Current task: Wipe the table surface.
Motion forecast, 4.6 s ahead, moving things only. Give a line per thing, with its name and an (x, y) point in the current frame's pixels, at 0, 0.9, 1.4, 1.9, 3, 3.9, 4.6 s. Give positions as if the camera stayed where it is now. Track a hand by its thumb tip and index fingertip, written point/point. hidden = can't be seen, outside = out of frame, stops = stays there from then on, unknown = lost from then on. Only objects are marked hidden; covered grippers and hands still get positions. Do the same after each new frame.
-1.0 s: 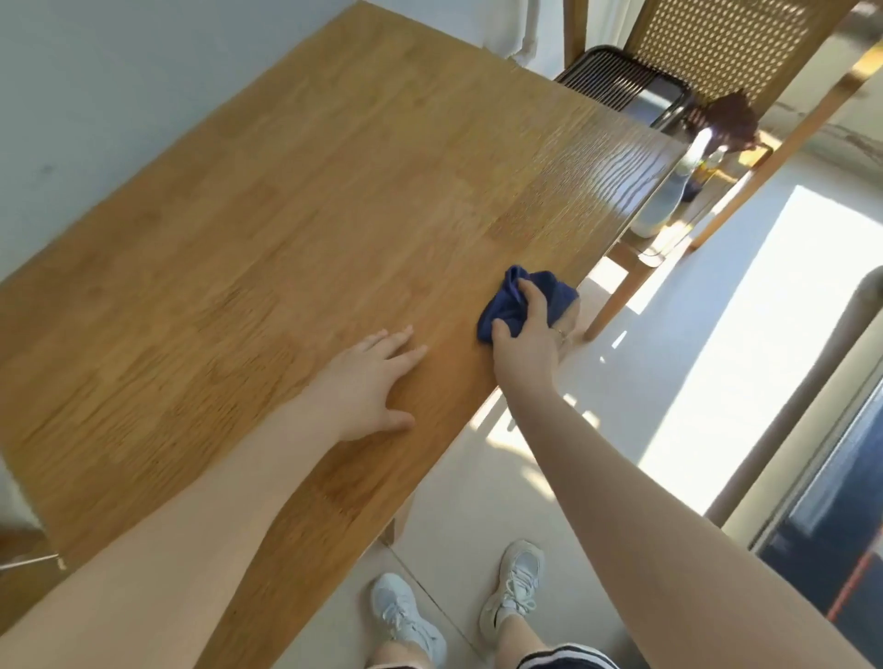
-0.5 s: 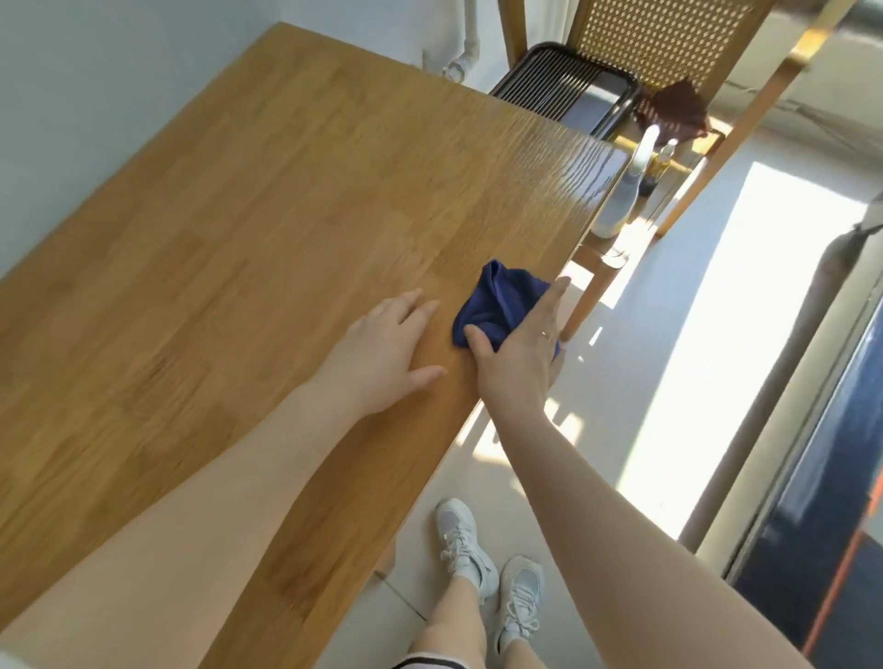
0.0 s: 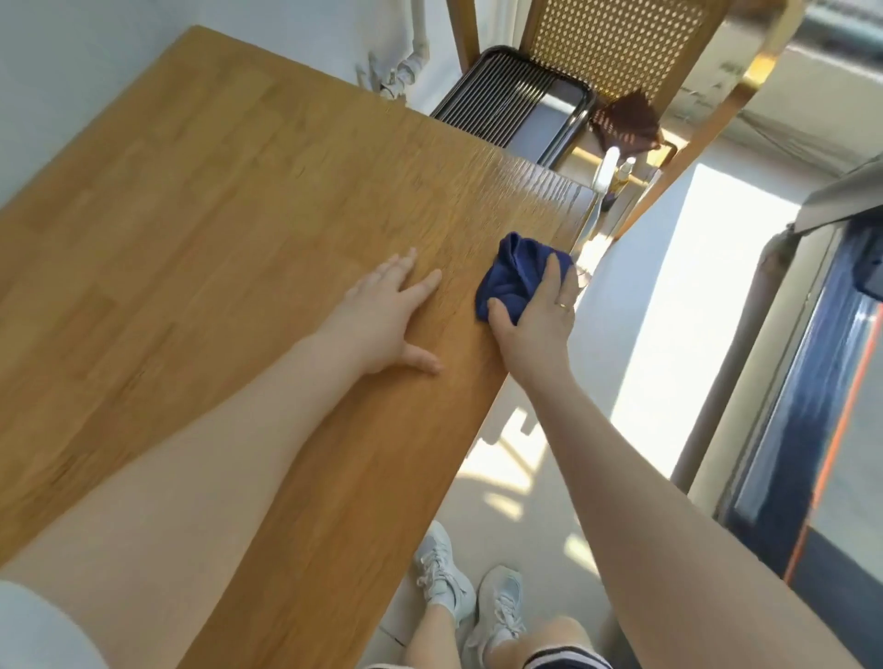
blue rag: (519, 276) (487, 172) (458, 163) (417, 149) (369, 126) (254, 74) (229, 64)
left hand: (446, 366)/(441, 260) (474, 231)/(387, 159) (473, 233)/(392, 162) (476, 232)/(393, 162) (474, 224)/(390, 159) (302, 117)/(215, 81) (309, 132)/(215, 76)
right hand: (490, 298)/(551, 254) (488, 185)/(471, 128) (464, 176)/(431, 143) (423, 163)/(394, 120) (378, 139)/(357, 110) (261, 77)/(240, 56) (237, 68)/(215, 48)

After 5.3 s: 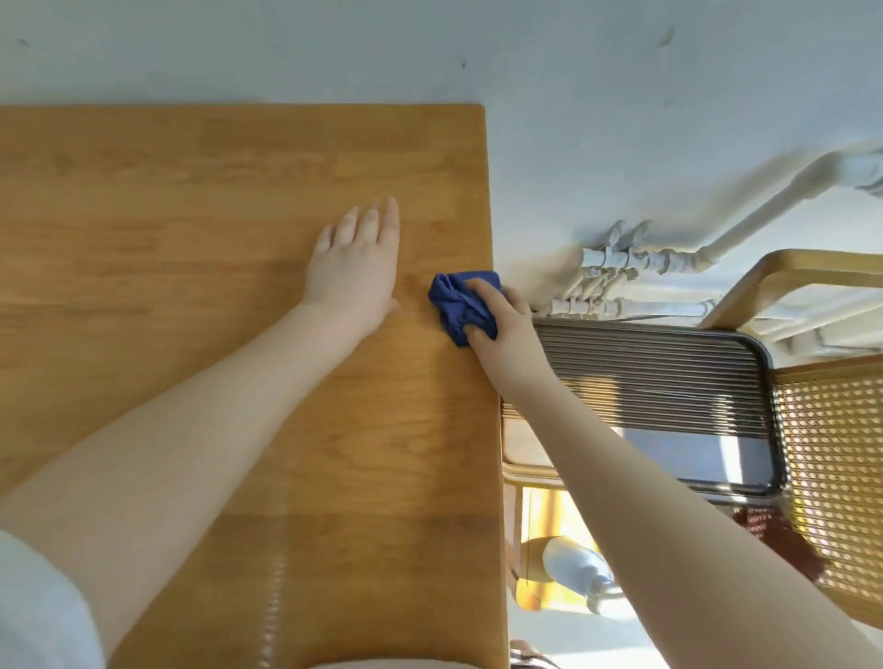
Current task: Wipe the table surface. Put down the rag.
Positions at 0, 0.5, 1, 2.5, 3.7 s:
blue rag: (464, 303) (466, 580) outside outside outside
left hand: (407, 299)/(389, 190) (387, 631)/(372, 527) outside/(175, 585) outside outside
right hand: (472, 322)/(466, 277) (471, 613)/(466, 544) outside/(198, 608) outside outside

